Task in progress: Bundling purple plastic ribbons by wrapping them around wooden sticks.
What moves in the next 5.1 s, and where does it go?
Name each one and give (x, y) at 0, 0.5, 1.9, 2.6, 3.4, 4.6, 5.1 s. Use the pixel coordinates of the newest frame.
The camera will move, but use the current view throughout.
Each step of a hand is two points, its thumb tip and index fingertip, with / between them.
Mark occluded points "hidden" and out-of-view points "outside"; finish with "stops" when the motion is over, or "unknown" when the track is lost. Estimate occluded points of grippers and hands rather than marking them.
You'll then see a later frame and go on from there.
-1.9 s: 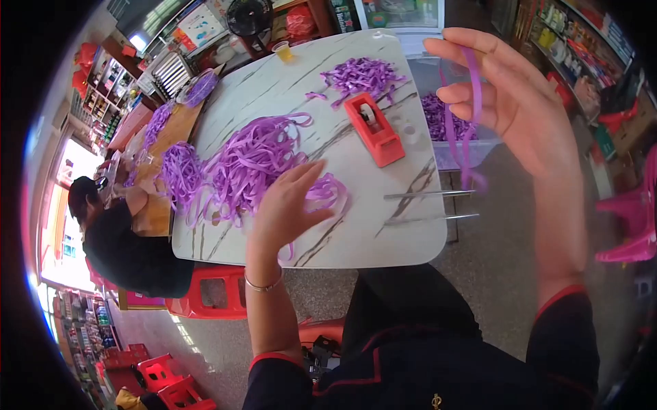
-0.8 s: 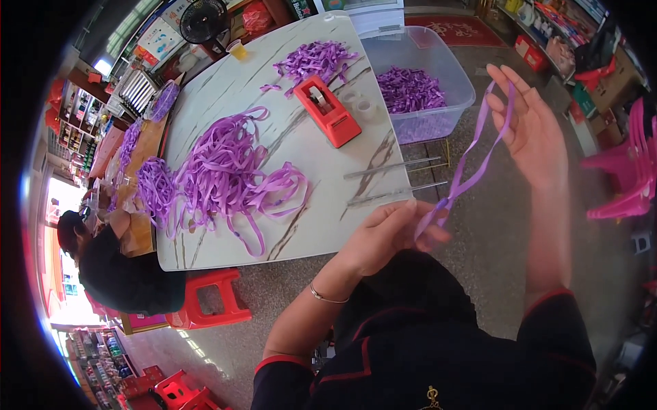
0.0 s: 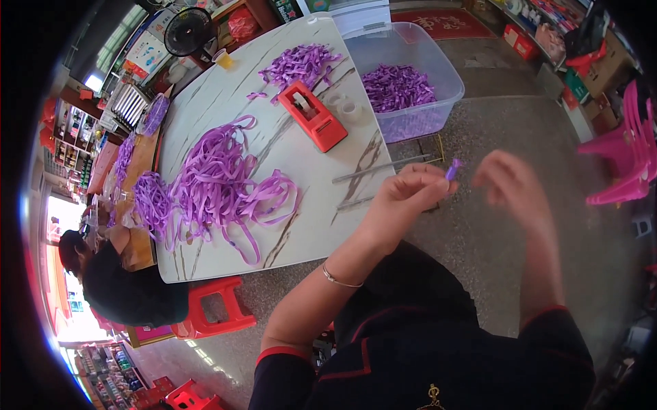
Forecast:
purple ribbon loop: (452, 172) (435, 191) (433, 235) (440, 239) (419, 158) (428, 235) (430, 236)
left hand: (442, 187)/(451, 189) (420, 142)/(431, 154) (399, 242)/(399, 251) (435, 238)/(428, 241) (398, 150)/(398, 146) (405, 157)/(398, 154) (402, 156)/(397, 154)
right hand: (487, 171)/(478, 161) (429, 262)/(425, 261) (491, 208)/(489, 193) (443, 239)/(440, 249) (428, 167)/(424, 175) (446, 322)/(442, 318) (447, 324)/(443, 315)

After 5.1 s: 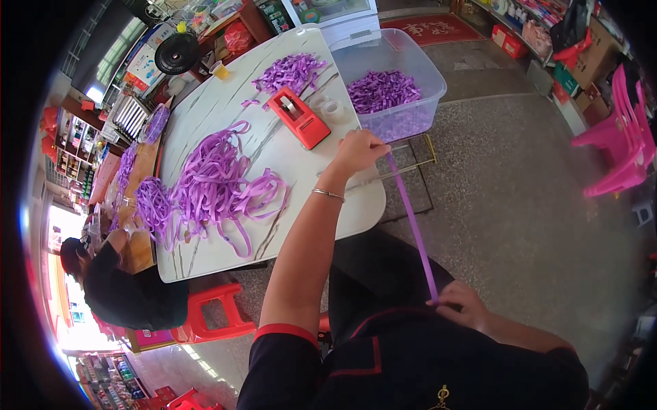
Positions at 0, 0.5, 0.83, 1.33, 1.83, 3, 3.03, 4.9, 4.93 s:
purple ribbon loop: (413, 225) (410, 168) (375, 119) (401, 178) (396, 177) stops
left hand: (384, 152)/(379, 151) (385, 155)/(383, 157) (378, 151)/(375, 153) (383, 155)/(380, 155) (384, 155)/(380, 153) (385, 150)/(380, 148) (385, 151)/(381, 150) (390, 198)/(401, 177) (390, 198)/(402, 177)
right hand: (437, 313)/(431, 305) (436, 149)/(417, 137) (356, 64)/(346, 70) (399, 187)/(398, 194) (418, 184)/(406, 184) (400, 183)/(397, 187) (400, 183)/(397, 187) (318, 137)/(323, 142) (319, 137)/(325, 141)

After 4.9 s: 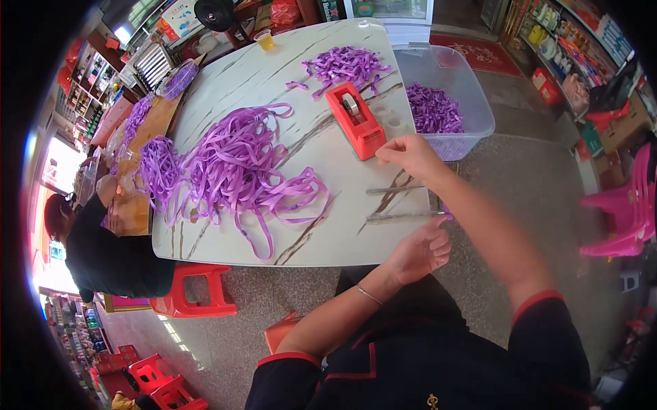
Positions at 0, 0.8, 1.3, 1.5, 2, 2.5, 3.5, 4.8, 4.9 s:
right hand: (377, 150)/(379, 155) (445, 190)/(451, 195) (444, 200)/(452, 194) (446, 199)/(459, 192) (438, 197)/(429, 202) (433, 197)/(426, 202) (450, 197)/(445, 200) (464, 191)/(456, 200) (451, 195)/(454, 201)

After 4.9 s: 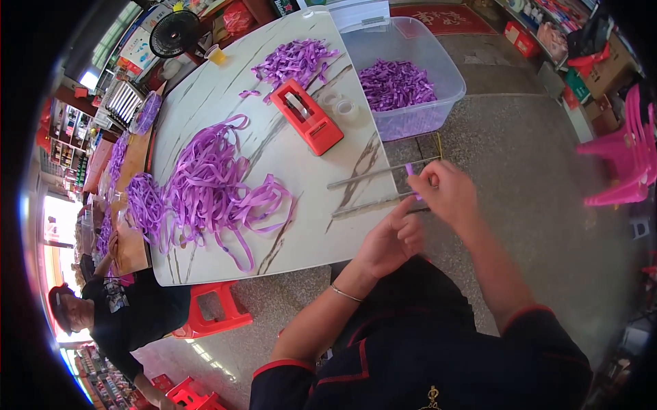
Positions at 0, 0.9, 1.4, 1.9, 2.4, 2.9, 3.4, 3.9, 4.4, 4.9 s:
purple ribbon loop: (413, 178) (413, 182) (414, 182) (419, 183) (470, 152) (308, 54) hidden hidden hidden hidden
purple ribbon loop: hidden hidden hidden hidden hidden hidden (267, 211) (275, 225) (292, 180) (383, 161)
left hand: (405, 220)/(421, 197) (405, 221)/(421, 196) (405, 220)/(421, 195) (294, 371)/(299, 347) unknown
right hand: (421, 173)/(427, 178) (410, 178)/(404, 181) (414, 171)/(400, 174) (415, 167)/(410, 177) (465, 145)/(457, 147) (310, 50)/(317, 48) (278, 204)/(280, 201) (315, 237)/(315, 228) (335, 163)/(341, 158) (394, 121)/(398, 120)

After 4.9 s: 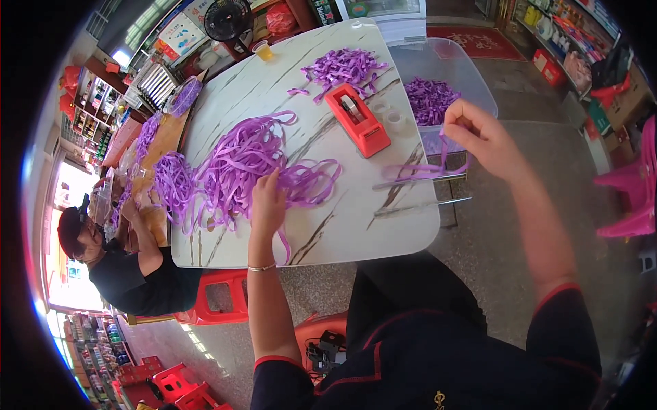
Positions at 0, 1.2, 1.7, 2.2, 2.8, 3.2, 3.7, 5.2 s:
purple ribbon loop: (433, 167) (540, 197) (512, 229) (464, 235) (462, 231) (482, 204) (472, 202) (465, 253)
left hand: (277, 185)/(273, 168) (503, 230)/(511, 223) (481, 231)/(479, 234) (464, 221)/(461, 224) (444, 227)/(450, 231) (476, 200)/(477, 209) (473, 173)/(480, 183) (434, 252)/(441, 245)
right hand: (446, 133)/(450, 133) (579, 155)/(573, 154) (541, 190)/(529, 173) (481, 223)/(478, 224) (486, 220)/(484, 209) (507, 189)/(507, 187) (457, 254)/(448, 251) (500, 256)/(502, 242)

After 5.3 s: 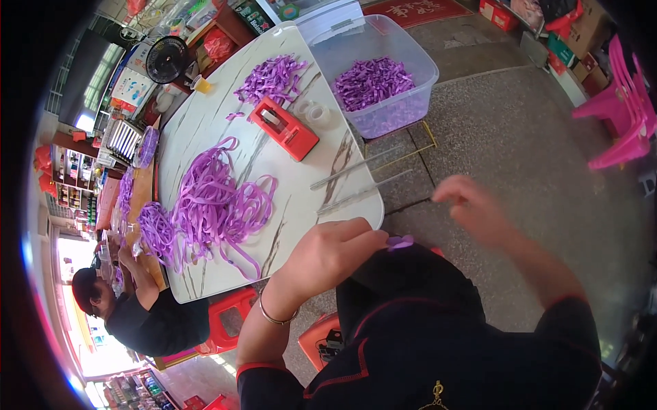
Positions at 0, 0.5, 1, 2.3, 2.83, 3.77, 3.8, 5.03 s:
purple ribbon loop: (400, 243) (401, 237) (403, 222) (390, 160) (389, 177) (415, 227) (416, 228) (364, 110)
left hand: (371, 249)/(381, 237) (373, 245)/(378, 234) (392, 222)/(392, 237) (377, 150)/(378, 147) (385, 154)/(379, 153) (381, 151)/(376, 153) (381, 150)/(376, 153) (375, 158)/(373, 157)
right hand: (446, 214)/(440, 203) (402, 235)/(404, 242) (410, 217)/(411, 232) (395, 165)/(389, 173) (397, 172)/(390, 178) (444, 312)/(444, 307) (444, 312)/(444, 307) (330, 43)/(322, 59)

